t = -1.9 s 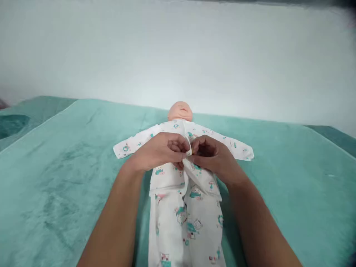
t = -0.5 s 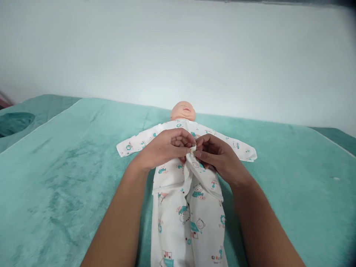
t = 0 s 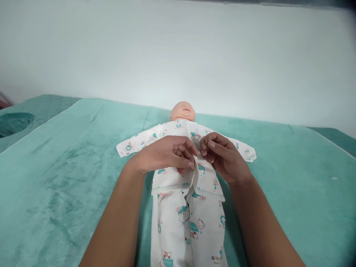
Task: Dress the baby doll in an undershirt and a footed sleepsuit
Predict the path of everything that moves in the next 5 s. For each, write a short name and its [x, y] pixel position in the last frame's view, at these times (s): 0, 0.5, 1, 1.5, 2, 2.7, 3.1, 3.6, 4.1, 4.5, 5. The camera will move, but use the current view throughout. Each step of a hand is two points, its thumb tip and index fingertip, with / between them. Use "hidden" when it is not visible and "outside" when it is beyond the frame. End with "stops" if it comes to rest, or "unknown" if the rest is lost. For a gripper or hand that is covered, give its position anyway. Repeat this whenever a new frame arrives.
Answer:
left hand: [195, 164]/[198, 158] [198, 144]/[198, 139] [199, 142]/[195, 148] [199, 143]/[195, 149] [199, 139]/[195, 149] [198, 136]/[196, 144] [200, 137]/[195, 145] [205, 139]/[197, 150] [202, 133]/[200, 140] [203, 137]/[201, 144] [202, 135]/[203, 145]
right hand: [207, 142]/[207, 147] [214, 140]/[209, 136] [214, 140]/[207, 139] [214, 139]/[207, 140] [215, 137]/[210, 137] [213, 138]/[207, 138] [214, 138]/[208, 138] [210, 139]/[204, 138] [211, 136]/[201, 140] [215, 136]/[208, 153] [216, 140]/[211, 159]

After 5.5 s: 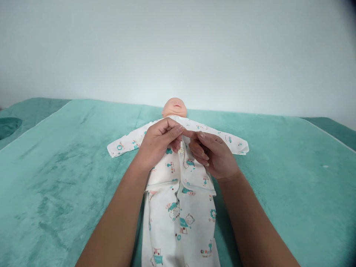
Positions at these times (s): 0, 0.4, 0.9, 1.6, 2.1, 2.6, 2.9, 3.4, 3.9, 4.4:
left hand: [184, 126]/[181, 135] [189, 131]/[184, 138] [203, 143]/[195, 144] [199, 144]/[191, 146] [197, 142]/[190, 145] [198, 143]/[190, 146] [199, 143]/[189, 147] [197, 144]/[188, 147] [195, 141]/[188, 145] [200, 144]/[189, 147]
right hand: [199, 133]/[184, 135] [202, 130]/[198, 142] [205, 129]/[209, 146] [201, 132]/[204, 148] stops

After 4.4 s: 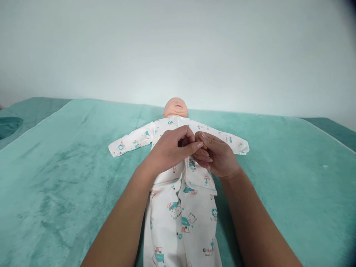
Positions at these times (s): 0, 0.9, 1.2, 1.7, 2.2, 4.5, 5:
white printed baby shirt: [180, 166] [180, 166] [180, 166] [180, 166] [174, 153] [177, 145] [177, 145]
left hand: [201, 144]/[190, 147] [197, 145]/[188, 148] [195, 143]/[187, 147] [146, 138]/[143, 126] [112, 144]/[121, 134] unknown
right hand: [199, 134]/[203, 149] [199, 132]/[202, 147] [200, 130]/[204, 147] [200, 131]/[198, 125] [232, 138]/[233, 138] outside outside/[198, 220]

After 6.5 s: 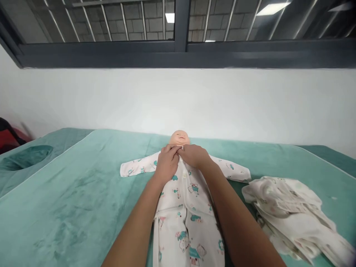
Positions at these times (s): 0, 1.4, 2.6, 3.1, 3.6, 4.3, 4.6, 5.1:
white printed baby shirt: [183, 174] [184, 181] [184, 182] [181, 185] [184, 182] stops
left hand: [175, 153]/[182, 147] [182, 159]/[186, 160] [185, 169]/[189, 168] [185, 171]/[185, 174] [186, 170]/[186, 174] [185, 168]/[185, 174] [184, 167]/[186, 171] [185, 167]/[186, 172]
right hand: [181, 150]/[183, 157] [189, 163]/[195, 171] [197, 159]/[200, 165] [192, 181]/[199, 187] [192, 177]/[195, 184] [190, 171]/[192, 177] [189, 169]/[192, 175] [188, 169]/[192, 174]

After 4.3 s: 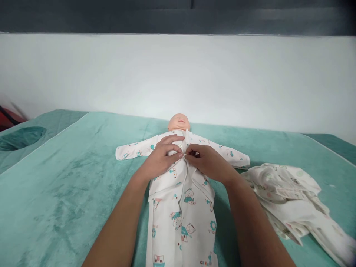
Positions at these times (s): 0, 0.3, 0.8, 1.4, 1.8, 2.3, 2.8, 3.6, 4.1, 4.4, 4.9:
baby doll in printed romper: [181, 197] [181, 197] [181, 197] [181, 197] [181, 197] [181, 197] [181, 197] [181, 197] [161, 184] [166, 183] [172, 182]
white printed baby shirt: [181, 166] [182, 166] [181, 166] [181, 167] [182, 169] [215, 162] [219, 185] [146, 165] [148, 169] stops
left hand: [183, 153]/[183, 159] [182, 151]/[184, 155] [183, 151]/[184, 156] [188, 158]/[182, 159] [184, 160]/[182, 158] [170, 150]/[173, 145] [173, 144]/[168, 148] [137, 144]/[142, 137] [141, 143]/[145, 139] stops
right hand: [188, 156]/[190, 162] [187, 154]/[190, 160] [186, 154]/[190, 159] [186, 153]/[189, 159] [186, 154]/[189, 159] [236, 150]/[238, 156] [203, 142]/[199, 141] [174, 147]/[172, 138] [155, 145]/[152, 141] [150, 147]/[148, 145] [145, 151]/[149, 148]

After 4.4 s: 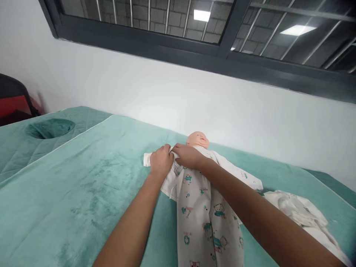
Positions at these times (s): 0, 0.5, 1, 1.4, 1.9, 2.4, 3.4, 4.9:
baby doll in printed romper: [203, 195] [203, 195] [216, 200] [222, 201] [210, 200] [208, 198] [202, 203] [201, 205]
white printed baby shirt: [172, 179] [171, 179] [178, 181] [181, 182] [172, 180] [175, 183] [233, 190] hidden
left hand: [169, 153]/[170, 150] [169, 155]/[170, 148] [167, 157]/[171, 152] [165, 162]/[171, 156] [162, 160]/[163, 156] [170, 163]/[177, 151] [219, 171]/[217, 163] [228, 168]/[227, 163]
right hand: [177, 158]/[173, 156] [172, 161]/[174, 159] [187, 154]/[184, 150] [193, 151]/[189, 147] [187, 155]/[183, 149] [228, 170]/[222, 162] [238, 173]/[231, 165] unknown

